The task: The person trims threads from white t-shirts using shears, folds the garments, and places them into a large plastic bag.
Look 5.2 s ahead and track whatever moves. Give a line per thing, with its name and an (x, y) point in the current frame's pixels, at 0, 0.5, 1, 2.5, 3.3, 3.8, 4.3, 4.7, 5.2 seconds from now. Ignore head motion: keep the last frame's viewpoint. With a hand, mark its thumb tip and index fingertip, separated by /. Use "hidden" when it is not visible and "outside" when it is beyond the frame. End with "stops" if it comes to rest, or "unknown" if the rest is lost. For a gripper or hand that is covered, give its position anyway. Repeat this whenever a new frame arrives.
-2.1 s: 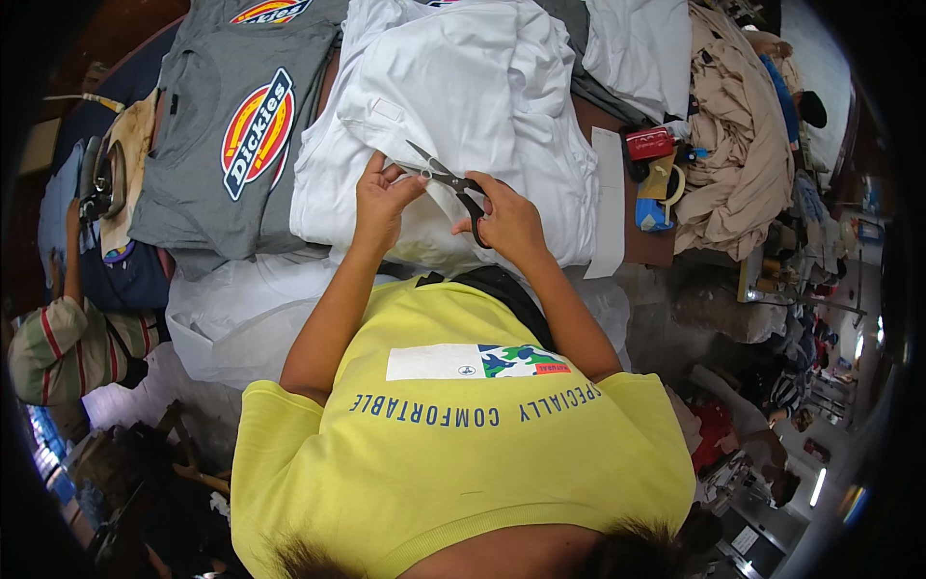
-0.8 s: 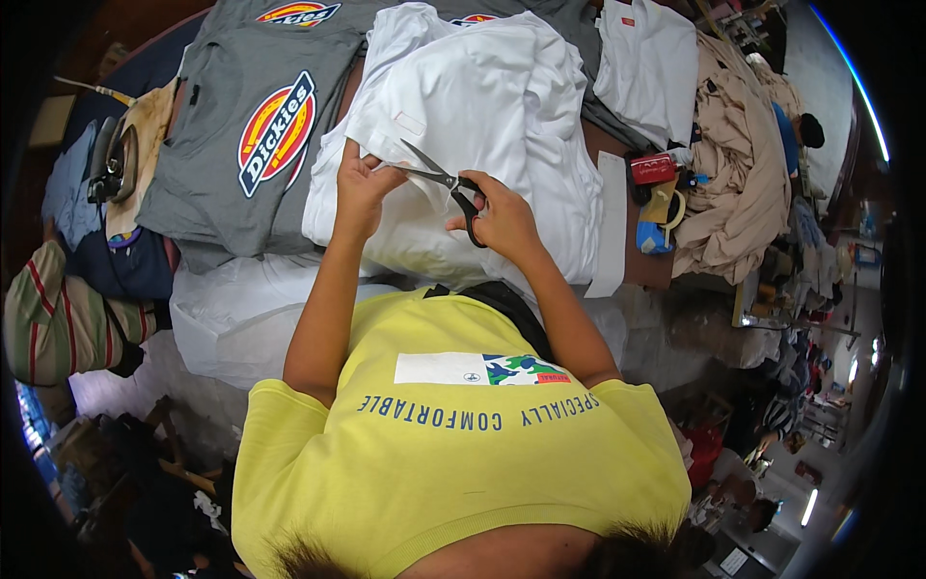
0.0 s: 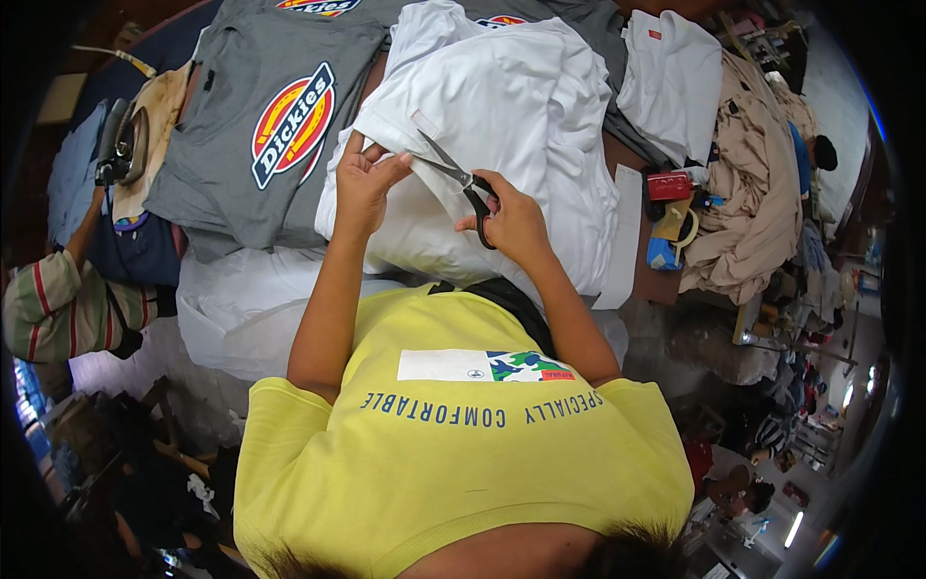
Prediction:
black-handled shears: (466, 179) (455, 173) (453, 173) (443, 159) (428, 141) (430, 139) (436, 143) (443, 139) (450, 148)
white sleeveless Dickies shirt: (470, 123) (469, 118) (470, 117) (463, 113) (459, 103) (460, 103) (467, 105) (478, 104) (481, 107)
left hand: (410, 158)/(384, 116) (407, 160)/(382, 115) (410, 160)/(384, 116) (400, 149)/(390, 123) (411, 153)/(402, 125) (412, 153)/(407, 125) (412, 155)/(406, 124) (424, 155)/(420, 123) (409, 151)/(401, 119)
right hand: (458, 226)/(479, 180) (448, 225)/(468, 171) (446, 225)/(466, 171) (443, 205)/(462, 154) (428, 195)/(448, 132) (426, 190)/(450, 136) (430, 186)/(447, 141) (425, 195)/(455, 133) (435, 187)/(462, 150)

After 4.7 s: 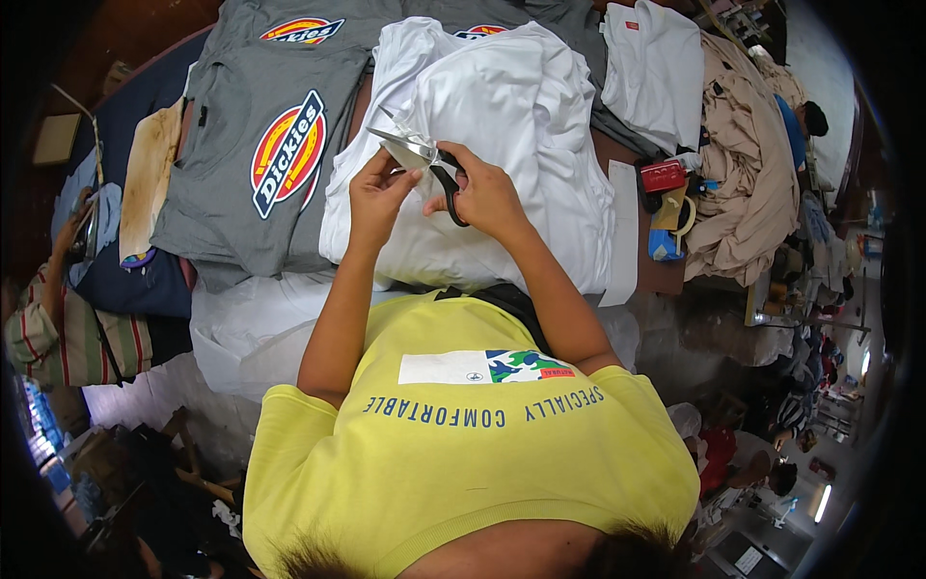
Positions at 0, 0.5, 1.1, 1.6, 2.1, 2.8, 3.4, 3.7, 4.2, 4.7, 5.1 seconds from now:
black-handled shears: (433, 156) (441, 165) (619, 238) stops
white sleeveless Dickies shirt: (463, 119) (466, 121) (480, 149) (465, 163) (468, 160) (455, 161) (459, 152) (455, 150) (455, 146) (453, 157) (459, 166)
small piece of yellowish tape: hidden hidden hidden hidden hidden hidden (675, 245) (493, 196) (394, 164) (397, 180) (397, 180)
left hand: (417, 173)/(409, 143) (402, 171)/(391, 140) (361, 162)/(360, 144) (352, 143)/(352, 120) (374, 135)/(386, 131) (349, 160)/(355, 148) (373, 162)/(382, 159) (381, 166)/(390, 160) (370, 164)/(386, 160) (370, 188)/(383, 183) (425, 226)/(429, 226)
right hand: (422, 213)/(444, 149) (430, 204)/(452, 165) (618, 244)/(623, 237) (682, 233)/(673, 238) (682, 240)/(677, 238) (675, 255)/(674, 253) (669, 246)/(671, 247) (488, 200)/(506, 151) (392, 173)/(417, 156) (596, 194)/(601, 193) (677, 245)/(670, 250)

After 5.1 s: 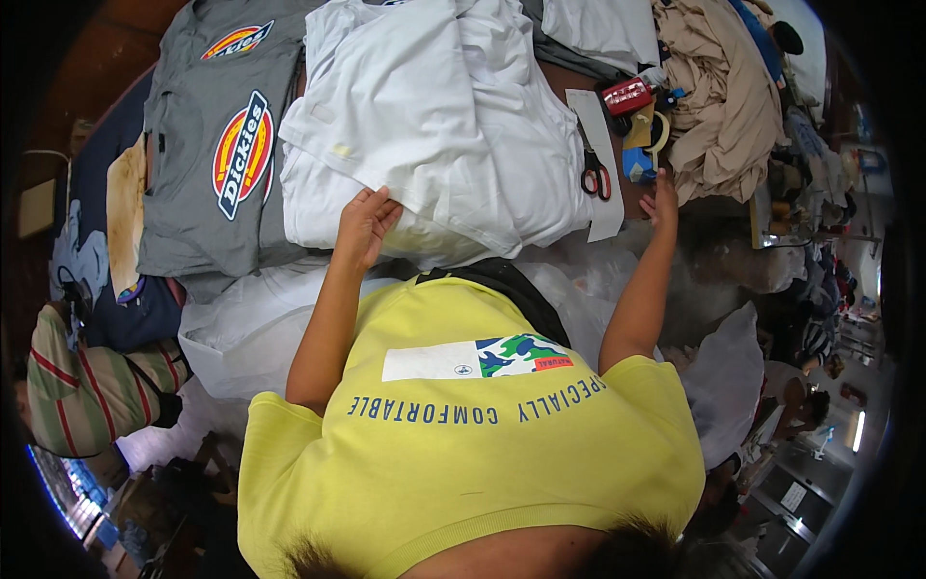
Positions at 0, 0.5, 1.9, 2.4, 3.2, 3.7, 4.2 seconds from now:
white sleeveless Dickies shirt: (405, 123) (427, 120) (409, 119) (404, 111) (400, 113) (442, 134) (542, 91)
small piece of yellowish tape: hidden hidden (636, 177) (406, 162) (407, 187) hidden hidden
left hand: (382, 189)/(387, 189) (376, 192)/(380, 192) (372, 174)/(378, 172) (379, 175)/(386, 169) (380, 183)/(391, 171) (505, 286)/(514, 278) (436, 185)/(419, 146)
right hand: (661, 167)/(657, 175) (664, 166)/(659, 169) (633, 176)/(634, 176) (414, 178)/(408, 160) (407, 178)/(404, 148) (453, 62)/(424, 47) (689, 40)/(703, 60)

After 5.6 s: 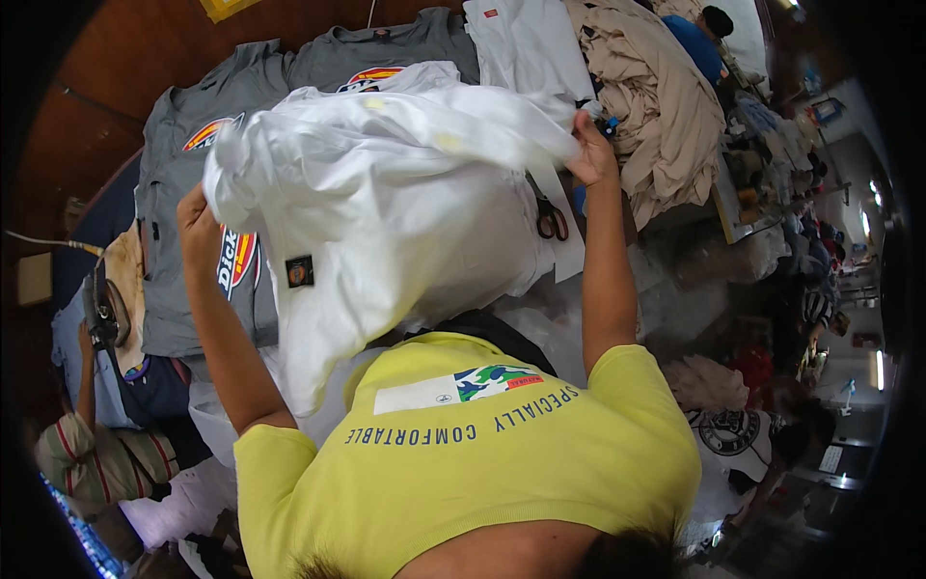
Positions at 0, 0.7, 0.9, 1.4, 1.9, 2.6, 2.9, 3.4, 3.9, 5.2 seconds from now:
white sleeveless Dickies shirt: (369, 203) (320, 213) (306, 236) (393, 245) (371, 224) (404, 241) (408, 253) (418, 213) stops
left hand: (217, 195)/(232, 186) (213, 257)/(229, 247) (200, 242)/(220, 234) (159, 289)/(167, 269) (258, 281)/(253, 282) (108, 233)/(134, 207) (105, 286)/(109, 242) (220, 145)/(225, 137) (386, 255)/(380, 241) (345, 311)/(358, 284)
right hand: (582, 113)/(576, 115) (382, 138)/(389, 138) (382, 178)/(382, 149) (630, 52)/(616, 32) (468, 229)/(490, 208) (699, 116)/(688, 87) (688, 176)/(691, 160) (589, 103)/(593, 95) (468, 236)/(471, 226) (508, 274)/(499, 257)

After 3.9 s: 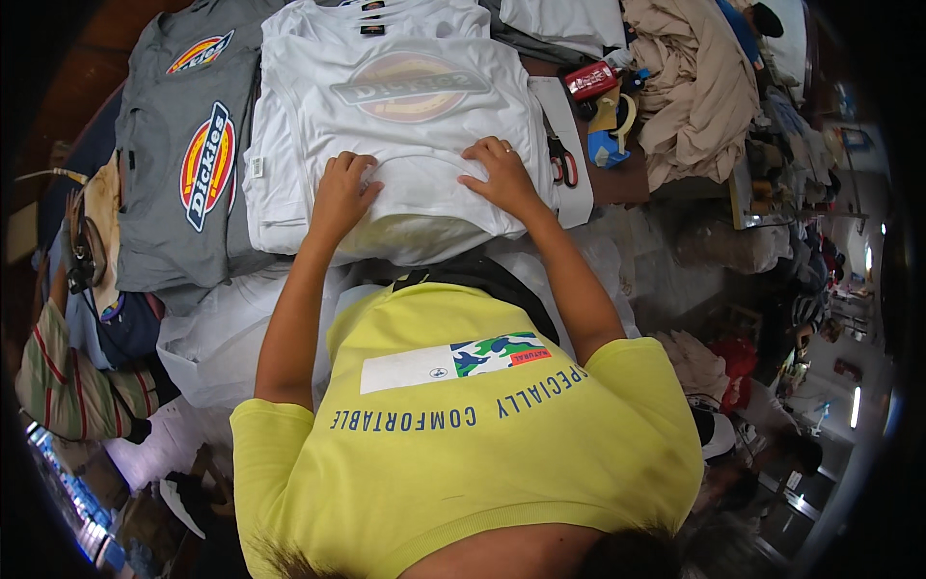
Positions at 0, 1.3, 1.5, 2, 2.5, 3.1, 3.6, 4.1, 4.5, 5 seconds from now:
white sleeveless Dickies shirt: (412, 138) (417, 141) (413, 143) (415, 144) (414, 145) (409, 124) (403, 119) (405, 118) (406, 127) (410, 139)
left hand: (375, 179)/(370, 163) (324, 238)/(341, 209) (326, 249)/(333, 227) (326, 259)/(324, 248) (320, 259)/(316, 254) (294, 152)/(288, 145) (294, 138)/(292, 141) (288, 137)/(290, 141) (311, 198)/(303, 191) (329, 261)/(331, 250)
right hand: (469, 167)/(473, 157) (508, 214)/(500, 194) (504, 226)/(505, 207) (511, 234)/(513, 226) (511, 235)/(514, 228) (514, 133)/(524, 130) (511, 135)/(523, 130) (513, 136)/(524, 133) (541, 179)/(545, 170) (532, 228)/(530, 214)

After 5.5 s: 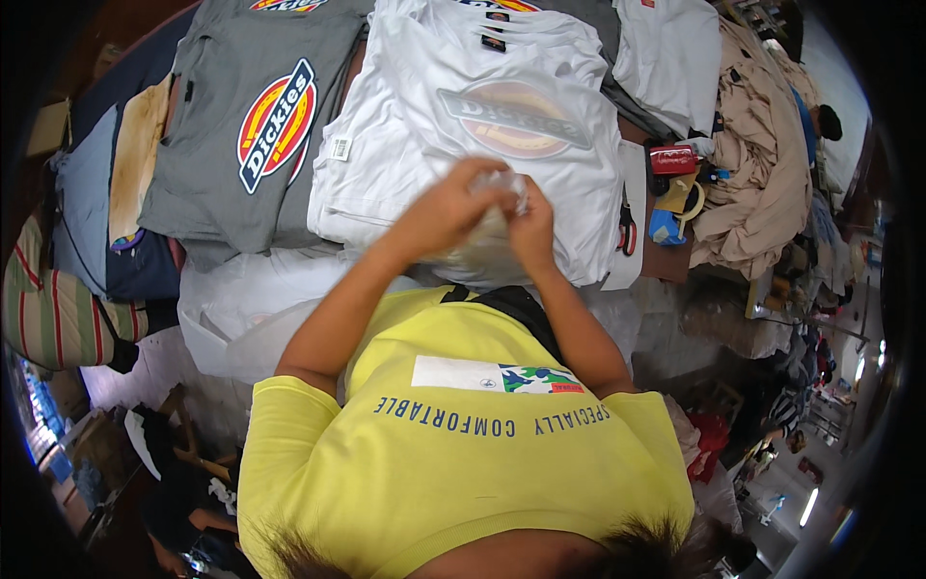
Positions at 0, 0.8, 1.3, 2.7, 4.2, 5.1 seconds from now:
white sleeveless Dickies shirt: (499, 156) (494, 150) (485, 154) (523, 170) (488, 161) (569, 178)
left hand: (480, 209)/(509, 196) (421, 44)/(427, 32) (405, 34)/(401, 29) (468, 188)/(473, 192) (381, 42)/(358, 27) outside
right hand: (493, 196)/(506, 170) (540, 198)/(536, 190) (482, 245)/(485, 226) (605, 130)/(605, 113) (597, 91)/(596, 86) (767, 181)/(763, 174)

